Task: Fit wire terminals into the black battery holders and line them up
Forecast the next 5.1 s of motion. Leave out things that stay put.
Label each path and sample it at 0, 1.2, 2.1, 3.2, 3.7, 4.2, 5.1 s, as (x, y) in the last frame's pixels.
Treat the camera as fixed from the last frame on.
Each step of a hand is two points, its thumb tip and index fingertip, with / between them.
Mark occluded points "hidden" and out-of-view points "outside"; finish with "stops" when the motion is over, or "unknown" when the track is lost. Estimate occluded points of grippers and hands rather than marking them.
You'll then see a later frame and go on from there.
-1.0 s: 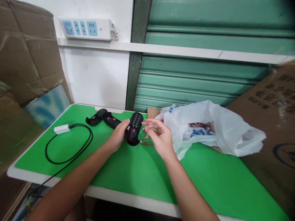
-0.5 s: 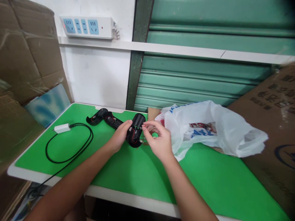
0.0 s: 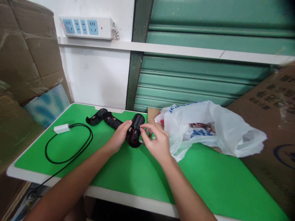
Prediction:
left hand: (135, 120)/(135, 125) (135, 120)/(134, 127) (139, 125)/(135, 126) (139, 127)/(134, 118) (138, 126)/(132, 111) stops
right hand: (143, 128)/(140, 129) (142, 128)/(139, 128) (141, 129)/(139, 123) (140, 126)/(139, 122) stops

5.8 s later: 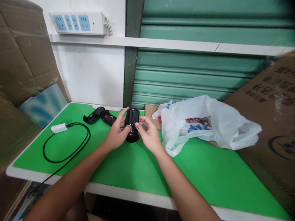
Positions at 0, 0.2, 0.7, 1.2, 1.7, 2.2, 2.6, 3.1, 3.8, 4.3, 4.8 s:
left hand: (132, 125)/(129, 108) (131, 127)/(131, 108) (133, 125)/(131, 110) (134, 124)/(132, 110) (134, 124)/(132, 110) (132, 124)/(131, 109) (128, 125)/(131, 111) (133, 127)/(134, 115) (133, 127)/(133, 115) (134, 125)/(132, 115) (130, 121)/(129, 115)

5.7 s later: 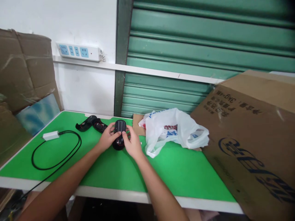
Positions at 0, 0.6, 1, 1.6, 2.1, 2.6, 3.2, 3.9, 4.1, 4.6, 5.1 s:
black battery holder: (119, 134) (120, 134) (119, 131) (121, 133) (124, 130) (124, 130) (122, 129) (124, 131) (124, 130) (127, 129) (122, 132)
left hand: (123, 131)/(119, 124) (123, 131)/(118, 124) (120, 128)/(113, 118) (116, 125)/(119, 126) (116, 125)/(118, 124) (117, 128)/(120, 123) (117, 127)/(119, 119) (111, 126)/(115, 120) (114, 128)/(119, 122) (115, 126)/(119, 124) (113, 133)/(117, 127)
right hand: (124, 132)/(123, 126) (123, 131)/(122, 125) (122, 133)/(123, 125) (121, 133)/(122, 132) (125, 130)/(127, 128) (125, 131)/(126, 129) (123, 132)/(124, 131) (125, 132)/(126, 131) (125, 132)/(126, 130) (129, 129)/(129, 130) (123, 132)/(126, 131)

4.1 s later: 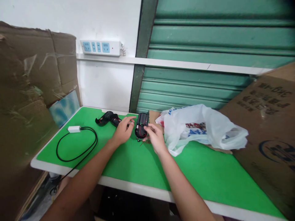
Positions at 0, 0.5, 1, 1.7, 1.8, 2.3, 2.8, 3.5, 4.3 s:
black battery holder: (142, 125) (146, 124) (139, 128) (140, 127) (140, 127) (140, 127) (140, 126) (138, 125) (124, 122)
left hand: (132, 123)/(136, 118) (133, 121)/(136, 119) (130, 128)/(133, 122) (129, 130)/(130, 126) (128, 129)/(130, 126) (128, 129)/(128, 125) (135, 126)/(136, 122) (128, 117)/(131, 115) (122, 116)/(128, 114)
right hand: (144, 127)/(144, 126) (148, 125)/(147, 125) (141, 128)/(143, 127) (142, 127)/(144, 126) (142, 126)/(144, 126) (142, 126)/(144, 126) (142, 126)/(143, 126) (140, 127)/(142, 126) (132, 124)/(132, 122)

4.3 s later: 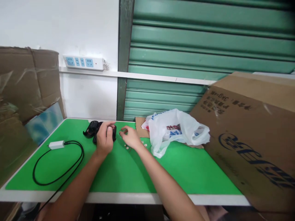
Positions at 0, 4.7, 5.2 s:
left hand: (109, 127)/(115, 123) (130, 145)/(131, 144) (135, 146)/(135, 147)

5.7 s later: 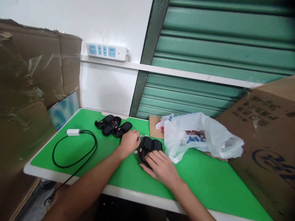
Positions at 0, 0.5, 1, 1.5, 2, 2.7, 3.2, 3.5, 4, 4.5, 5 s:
black battery holder: (146, 149) (146, 150) (148, 152) (154, 131) (150, 139) (154, 144) (166, 146) (161, 135) (149, 121) (129, 120) (138, 127)
black battery holder: (157, 148) (165, 154) (165, 154) (165, 154) (165, 154) (165, 154) (165, 160) (162, 159) (154, 144) (160, 142) (160, 142)
left hand: (138, 137)/(139, 139) (137, 134)/(140, 132) (138, 133)/(141, 130) (139, 130)/(142, 129) (140, 126)/(143, 130) (142, 147)/(150, 137) (156, 168)/(156, 144) (153, 165)/(153, 148) (152, 145)/(144, 127) (135, 121)/(130, 118) (135, 129)/(139, 121)
right hand: (142, 162)/(145, 161) (144, 139)/(144, 136) (144, 141)/(143, 138) (161, 123)/(160, 123) (153, 127)/(152, 127) (152, 132)/(147, 130) (163, 127)/(156, 126) (164, 125)/(160, 123) (159, 127)/(156, 121) (140, 136)/(138, 134) (148, 133)/(144, 131)

